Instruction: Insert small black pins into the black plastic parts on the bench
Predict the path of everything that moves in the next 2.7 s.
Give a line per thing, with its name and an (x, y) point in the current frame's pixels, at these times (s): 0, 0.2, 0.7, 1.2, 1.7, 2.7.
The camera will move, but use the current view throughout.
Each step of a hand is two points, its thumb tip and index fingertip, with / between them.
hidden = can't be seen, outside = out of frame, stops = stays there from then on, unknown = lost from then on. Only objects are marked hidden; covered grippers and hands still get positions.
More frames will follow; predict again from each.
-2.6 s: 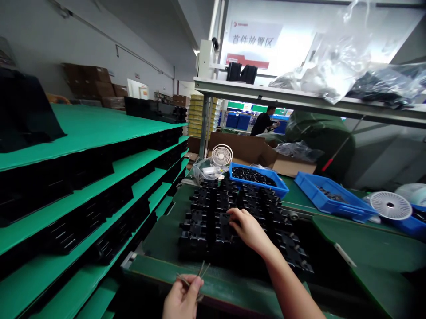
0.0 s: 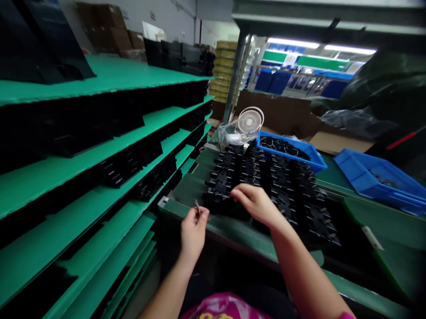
bunch of thin pins: (198, 208) (180, 212) (166, 227) (156, 242) (152, 249) (153, 256)
left hand: (207, 212)/(206, 215) (189, 212)/(191, 215) (171, 223)/(174, 221) (163, 241)/(166, 233) (162, 249)/(166, 240) (166, 257)/(168, 246)
right hand: (234, 193)/(235, 203) (236, 174)/(234, 176) (219, 170)/(221, 173) (223, 172)/(224, 175) (224, 170)/(222, 172) (223, 170)/(220, 172)

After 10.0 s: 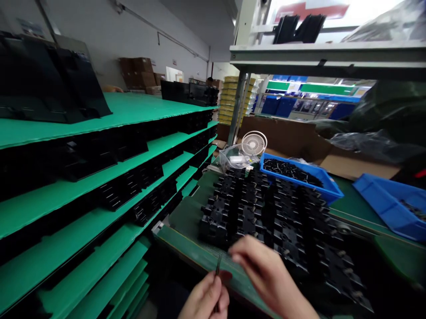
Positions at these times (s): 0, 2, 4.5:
right hand: (236, 257)/(230, 258) (216, 263)/(222, 262) (229, 256)/(243, 246)

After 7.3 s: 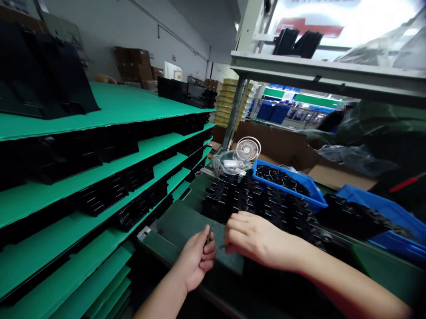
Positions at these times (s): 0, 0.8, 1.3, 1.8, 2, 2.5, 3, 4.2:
bunch of thin pins: (209, 236) (195, 226) (199, 230) (197, 232) (202, 237) (197, 247) (193, 246) (197, 245)
left hand: (211, 226)/(214, 240) (200, 230)/(201, 225) (201, 232)/(204, 229) (201, 232)/(204, 227) (209, 235)/(212, 235) (207, 244)/(207, 243) (198, 241)/(200, 245) (200, 243)/(203, 243)
right hand: (227, 241)/(232, 240) (208, 196)/(212, 194) (195, 223)/(206, 224) (209, 225)/(212, 225) (208, 232)/(211, 231) (206, 247)/(206, 232) (203, 259)/(201, 235) (218, 191)/(215, 184)

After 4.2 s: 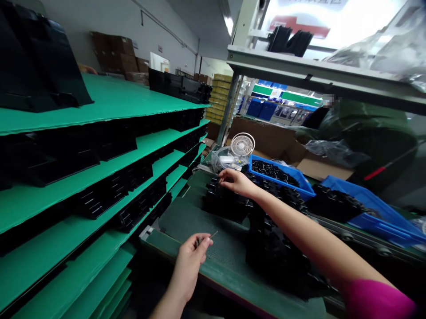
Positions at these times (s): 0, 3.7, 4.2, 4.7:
bunch of thin pins: (205, 239) hidden hidden (253, 278)
black plastic housing: (285, 257) outside (409, 285) outside
right hand: (221, 186)/(218, 179) outside (408, 286)/(404, 280) (333, 285)/(321, 270)

